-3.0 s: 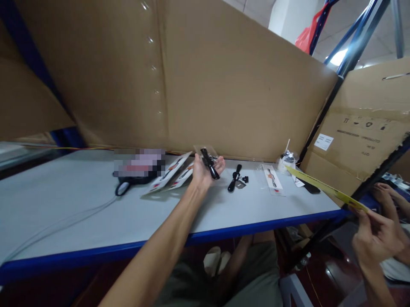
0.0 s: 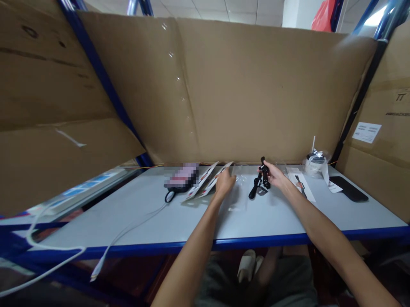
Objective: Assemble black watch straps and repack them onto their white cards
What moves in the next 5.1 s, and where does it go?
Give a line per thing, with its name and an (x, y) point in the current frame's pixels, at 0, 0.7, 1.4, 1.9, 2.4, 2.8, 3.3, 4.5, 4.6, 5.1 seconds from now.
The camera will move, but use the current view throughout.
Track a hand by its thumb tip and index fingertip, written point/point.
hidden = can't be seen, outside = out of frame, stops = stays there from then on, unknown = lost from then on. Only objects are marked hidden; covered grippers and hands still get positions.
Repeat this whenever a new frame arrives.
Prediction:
black watch strap: (265, 172) (259, 171) (251, 160) (251, 162) (249, 166) stops
left hand: (235, 172)/(233, 166) (259, 173)/(255, 176) (248, 168)/(250, 175) (248, 172)/(246, 173) (246, 170)/(246, 174) (245, 171)/(246, 175) stops
right hand: (264, 162)/(261, 166) (259, 161)/(258, 164) (254, 156)/(257, 167) (249, 166)/(251, 170) (251, 167)/(247, 166) (254, 168)/(246, 166) (254, 169)/(245, 166) (255, 169)/(246, 166) (254, 170)/(244, 168) (253, 171)/(244, 171)

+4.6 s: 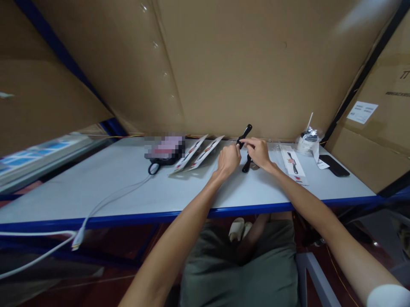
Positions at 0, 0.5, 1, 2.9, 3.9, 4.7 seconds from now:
black watch strap: (241, 142) (242, 141) (239, 141) hidden (242, 144) (251, 151)
right hand: (248, 144)/(238, 142) (248, 145)/(238, 144) (245, 144)/(239, 141) (260, 156)/(258, 157) (263, 150)/(265, 152) (249, 147)/(251, 149)

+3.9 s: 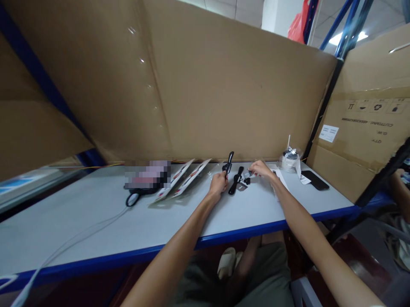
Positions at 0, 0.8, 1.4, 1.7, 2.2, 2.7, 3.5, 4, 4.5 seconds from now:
black watch strap: (228, 166) (237, 172) (241, 172) (243, 172) (231, 166) (227, 170) (232, 177) (233, 176) (233, 172)
left hand: (226, 171)/(226, 177) (234, 173)/(233, 182) (238, 173)/(232, 184) (240, 171)/(233, 186) (229, 167)/(229, 179) (224, 177)/(227, 181) (227, 181)/(226, 181) (232, 180)/(230, 175) (234, 184)/(238, 179)
right hand: (249, 170)/(250, 172) (235, 169)/(237, 170) (234, 170)/(238, 170) (246, 159)/(247, 159) (246, 170)/(246, 169) (246, 169)/(243, 171) (246, 177)/(242, 178) (246, 173)/(243, 175) (252, 166)/(249, 167)

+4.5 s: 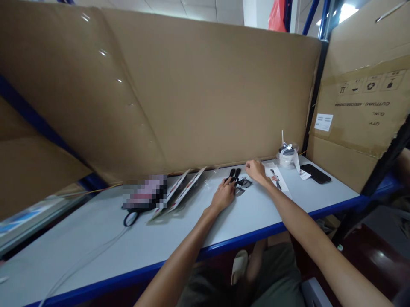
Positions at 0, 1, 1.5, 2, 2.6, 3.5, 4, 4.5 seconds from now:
clear plastic blister cover: (208, 182) (208, 182) (208, 182) (208, 182) (217, 180) (262, 172) (265, 171) (266, 171)
white product card: (189, 187) (197, 178) (190, 187) (195, 184) (196, 180) stops
left hand: (231, 188)/(236, 182) (197, 175)/(198, 174) (172, 180)/(175, 181) (198, 183)/(197, 186) (209, 186)/(202, 184) stops
right hand: (248, 168)/(245, 169) (248, 165)/(245, 168) (247, 166)/(245, 168) (246, 167)/(244, 169) (221, 179)/(222, 181) (268, 165)/(265, 162) (271, 171)/(274, 174) (267, 160)/(272, 160)

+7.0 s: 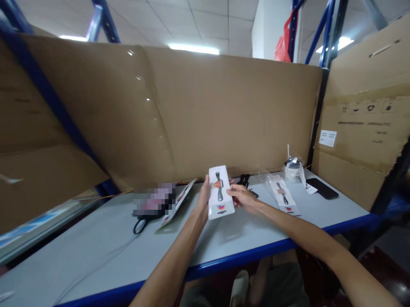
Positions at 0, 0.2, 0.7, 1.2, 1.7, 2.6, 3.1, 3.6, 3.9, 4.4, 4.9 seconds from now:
white product card: (220, 190) (222, 190) (209, 190) (212, 190) (212, 190) (214, 187) (217, 188) (241, 215) (317, 191) (308, 203) (288, 196)
black watch strap: hidden hidden hidden hidden hidden hidden hidden (205, 188) (207, 189) (209, 188) (214, 185)
clear plastic blister cover: hidden hidden hidden hidden hidden hidden hidden (205, 184) (206, 184) (206, 182) (213, 178)
right hand: (222, 189)/(228, 193) (222, 189)/(228, 193) (216, 203)/(221, 203) (217, 203)/(222, 202) (217, 205)/(224, 203) (228, 200)/(224, 201) (225, 201)/(221, 205) (272, 242)/(254, 246) (364, 209)/(367, 208) (332, 228)/(322, 225) (289, 203)/(288, 209)

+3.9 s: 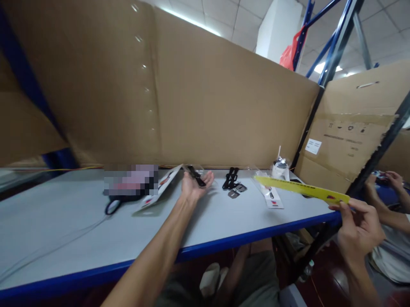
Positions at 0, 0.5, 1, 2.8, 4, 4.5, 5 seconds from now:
white product card: (301, 189) (290, 200) (274, 193) stops
black watch strap: (196, 177) (199, 175) (204, 173) (224, 187) hidden hidden hidden
clear plastic blister cover: (195, 171) (197, 169) (204, 166) (236, 158) (257, 181) stops
left hand: (185, 173)/(202, 168) (187, 173)/(204, 167) (194, 170)/(211, 168) (236, 162)/(233, 156) (259, 181)/(257, 175) (264, 177)/(263, 178) (227, 164)/(227, 164)
right hand: (339, 203)/(341, 203) (309, 220)/(302, 217) (277, 197)/(275, 203) (225, 173)/(224, 176) unknown

